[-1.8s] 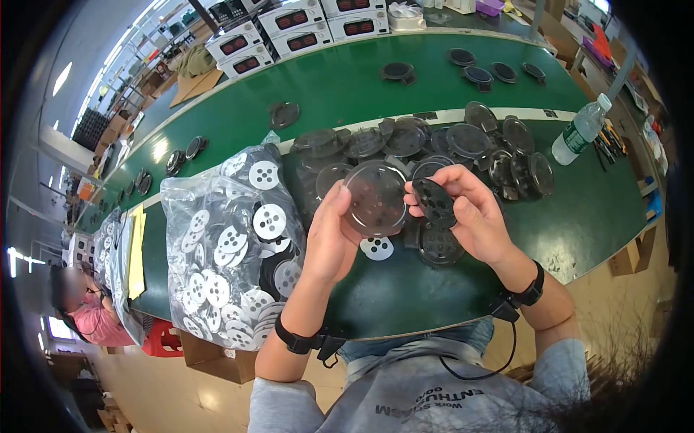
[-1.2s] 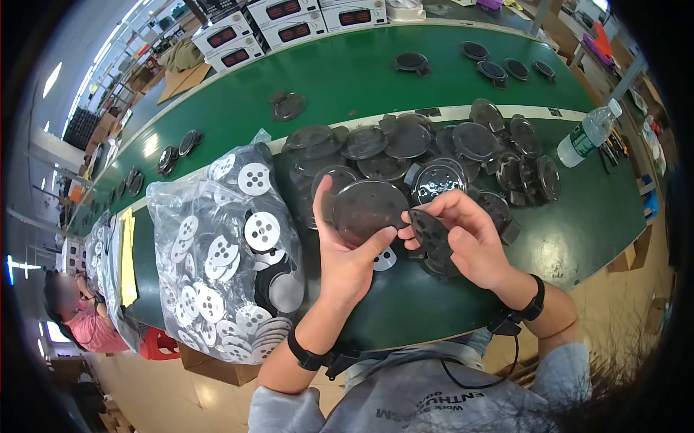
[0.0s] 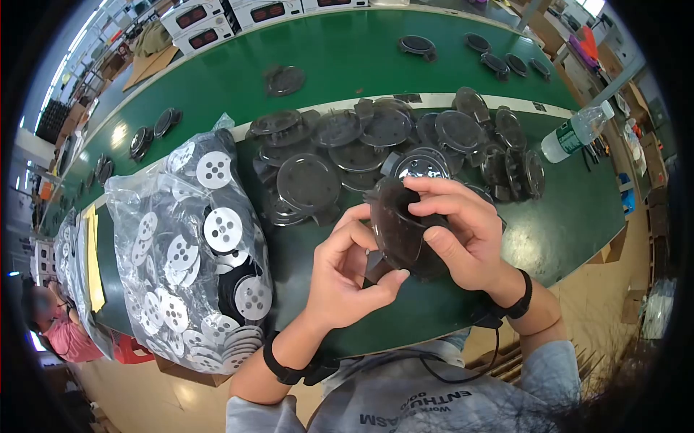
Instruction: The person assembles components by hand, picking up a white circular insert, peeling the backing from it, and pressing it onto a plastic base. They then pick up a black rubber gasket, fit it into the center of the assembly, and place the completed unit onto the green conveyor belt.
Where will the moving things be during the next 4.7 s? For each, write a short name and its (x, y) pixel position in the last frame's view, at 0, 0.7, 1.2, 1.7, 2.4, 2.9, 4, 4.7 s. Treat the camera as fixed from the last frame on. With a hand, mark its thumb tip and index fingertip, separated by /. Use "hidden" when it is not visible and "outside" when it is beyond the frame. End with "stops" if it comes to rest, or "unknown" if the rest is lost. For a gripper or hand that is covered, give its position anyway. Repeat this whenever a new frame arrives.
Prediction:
smoky round plastic base: (397, 224) (397, 226) (401, 220) (397, 220) (429, 239) stops
black rubber gasket disc: (412, 211) (408, 214) (411, 215) (399, 221) (430, 239) stops
black rubber gasket disc: hidden hidden hidden hidden (220, 238) (200, 249) (330, 336) (327, 336)
white perforated backing paper: (222, 228) (222, 228) (222, 228) (222, 228) (223, 230) (201, 240) (329, 328) (335, 329)
smoky round plastic base: (286, 80) (286, 80) (286, 80) (286, 80) (286, 80) (286, 80) (286, 80) (404, 68)
left hand: (401, 280)/(381, 259) (404, 282)/(385, 259) (407, 275)/(392, 257) (403, 264)/(400, 223) (227, 257)/(207, 229) (191, 264)/(188, 254) (314, 339)/(311, 330) (318, 337)/(312, 337)
right hand: (426, 235)/(417, 207) (417, 243)/(416, 213) (407, 259)/(415, 211) (419, 227)/(413, 193) (432, 214)/(437, 190) (427, 222)/(432, 202) (440, 113)/(447, 96) (407, 75)/(407, 53)

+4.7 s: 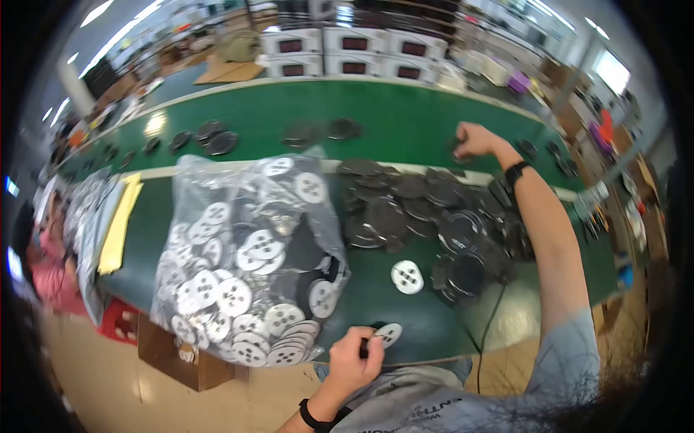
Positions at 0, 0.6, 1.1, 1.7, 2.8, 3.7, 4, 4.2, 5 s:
smoky round plastic base: (467, 273) (467, 273) (463, 278) (483, 138) hidden (427, 134) stops
black rubber gasket disc: (467, 273) (467, 273) (463, 278) (483, 139) hidden (427, 133) stops
black rubber gasket disc: (386, 336) (387, 341) (386, 341) (388, 343) (383, 339) (381, 338) (420, 286) (454, 268) (452, 253)
white perforated backing paper: (386, 336) (386, 342) (385, 342) (385, 343) (385, 339) (381, 337) (416, 284) (447, 267) (447, 255)
smoky round plastic base: (460, 149) (492, 226) stops
smoky round plastic base: (301, 134) (301, 134) (301, 134) (301, 134) (347, 135) (475, 215) (471, 232) stops
left hand: (378, 336)/(372, 336) (378, 340)/(372, 340) (377, 340)/(370, 340) (381, 341)/(370, 344) (378, 337)/(371, 341) (374, 332)/(368, 337) (409, 275)/(409, 282) (440, 260)/(442, 262) (439, 274)/(442, 266)
right hand: (459, 155)/(462, 137) (483, 189)/(479, 169) (483, 296)/(457, 263) (495, 132)/(497, 139) (358, 153)/(351, 124) (490, 244)/(481, 207) (484, 275)/(488, 256) (465, 288)/(470, 280) (461, 269)/(466, 260)

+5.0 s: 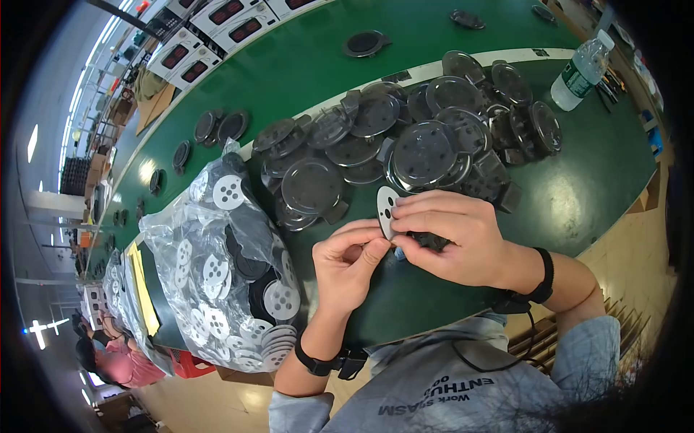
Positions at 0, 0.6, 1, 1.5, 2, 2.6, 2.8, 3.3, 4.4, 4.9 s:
black rubber gasket disc: (388, 212) (388, 212) (385, 213) (386, 214) (382, 215) (387, 215) (388, 218) (383, 219) (312, 230) (393, 261)
white perforated backing paper: (388, 212) (383, 213) (378, 214) (378, 216) (374, 216) (378, 214) (381, 218) (376, 216) (403, 202) (382, 220)
left hand: (384, 243)/(386, 230) (390, 244)/(388, 232) (385, 244)/(384, 232) (388, 246)/(386, 232) (384, 246)/(382, 232) (391, 243)/(387, 231) (391, 243)/(387, 233) (384, 246)/(380, 236) (274, 244)/(293, 229) (355, 243)/(369, 241)
right hand: (404, 235)/(403, 223) (408, 238)/(408, 228) (408, 238)/(404, 227) (408, 240)/(406, 230) (408, 241)/(406, 231) (407, 241)/(417, 234) (406, 243)/(415, 235) (405, 244)/(408, 230) (423, 211)/(426, 213) (421, 236)/(389, 244)

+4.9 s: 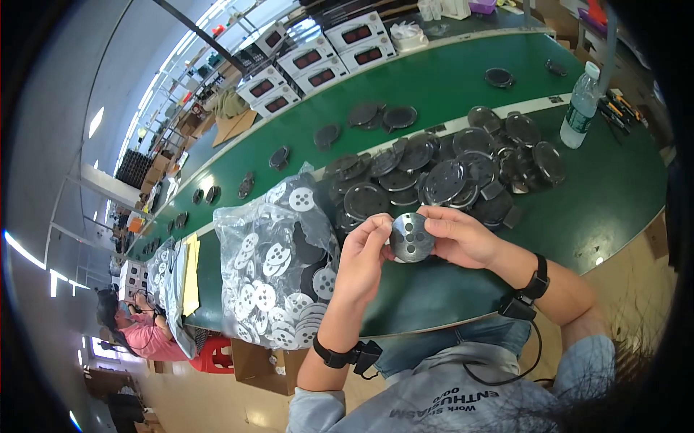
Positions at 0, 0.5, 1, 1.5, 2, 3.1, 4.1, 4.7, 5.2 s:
black rubber gasket disc: (411, 237) (435, 223) (440, 210) (436, 228) (415, 277) (429, 221) (430, 217) (422, 204) (422, 196)
white perforated backing paper: (412, 228) (399, 241) stops
smoky round plastic base: (364, 114) (380, 106) (393, 105) (424, 110) (417, 155) (365, 156) hidden hidden hidden
smoky round plastic base: (327, 135) (327, 135) (327, 135) (327, 135) (327, 135) (260, 131) (350, 192) (383, 184) (368, 181)
left hand: (388, 224)/(397, 225) (386, 129)/(375, 100) (393, 126)/(383, 100) (421, 137)/(412, 112) (429, 194)/(415, 144) (268, 138)/(273, 133) (389, 212)/(366, 183) (395, 222)/(396, 206) (403, 228)/(398, 198)
right hand: (427, 218)/(408, 225) (450, 220)/(430, 219) (450, 211)/(431, 213) (447, 229)/(436, 228) (424, 284)/(418, 275) (452, 220)/(429, 208) (434, 243)/(431, 203) (426, 228)/(424, 196) (433, 217)/(425, 191)

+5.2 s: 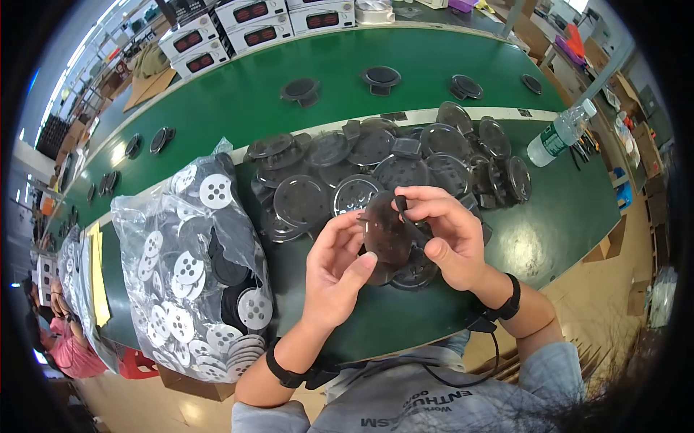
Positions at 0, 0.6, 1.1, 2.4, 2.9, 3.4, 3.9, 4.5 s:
black rubber gasket disc: (410, 220) (406, 225) (407, 225) (401, 230) (394, 232) (390, 245) (399, 205) (398, 79)
smoky round plastic base: (387, 229) (392, 236) (394, 238) (394, 237) (390, 232) (389, 245) (398, 206) (398, 80)
left hand: (371, 256)/(363, 211) (380, 263)/(367, 218) (384, 265)/(370, 221) (383, 267)/(371, 222) (373, 259)/(368, 221) (379, 249)/(372, 240) (337, 251)/(345, 213) (247, 310)/(235, 300)
right hand: (427, 254)/(410, 212) (400, 261)/(401, 226) (400, 257)/(401, 227) (396, 260)/(400, 227) (391, 271)/(400, 231) (412, 230)/(405, 216) (417, 220)/(412, 208) (388, 103)/(386, 91)

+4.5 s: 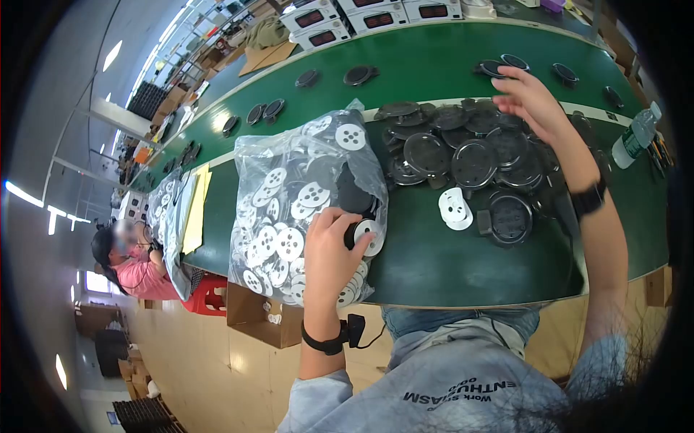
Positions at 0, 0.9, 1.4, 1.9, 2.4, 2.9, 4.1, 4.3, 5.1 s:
black rubber gasket disc: (368, 237) (485, 176) (486, 177) (484, 175) (484, 172) (482, 175) (483, 176) (482, 177) (488, 183)
white perforated backing paper: (368, 237) (480, 177) (481, 181) (478, 180) (479, 176) (476, 179) (477, 181) (476, 181) (482, 188)
left hand: (364, 232)/(357, 221) (469, 182)/(467, 179) (475, 203)/(477, 191) (479, 202)/(479, 193) (481, 198)/(480, 189) (475, 199)/(475, 192) (477, 199)/(479, 191) (477, 200)/(479, 191) (481, 205)/(479, 196)
right hand: (498, 81)/(496, 74) (490, 208)/(493, 185) (496, 197)/(496, 184) (498, 197)/(498, 184) (500, 194)/(498, 183) (498, 196)/(496, 187) (498, 198)/(498, 187) (497, 198)/(497, 188) (497, 204)/(504, 197)

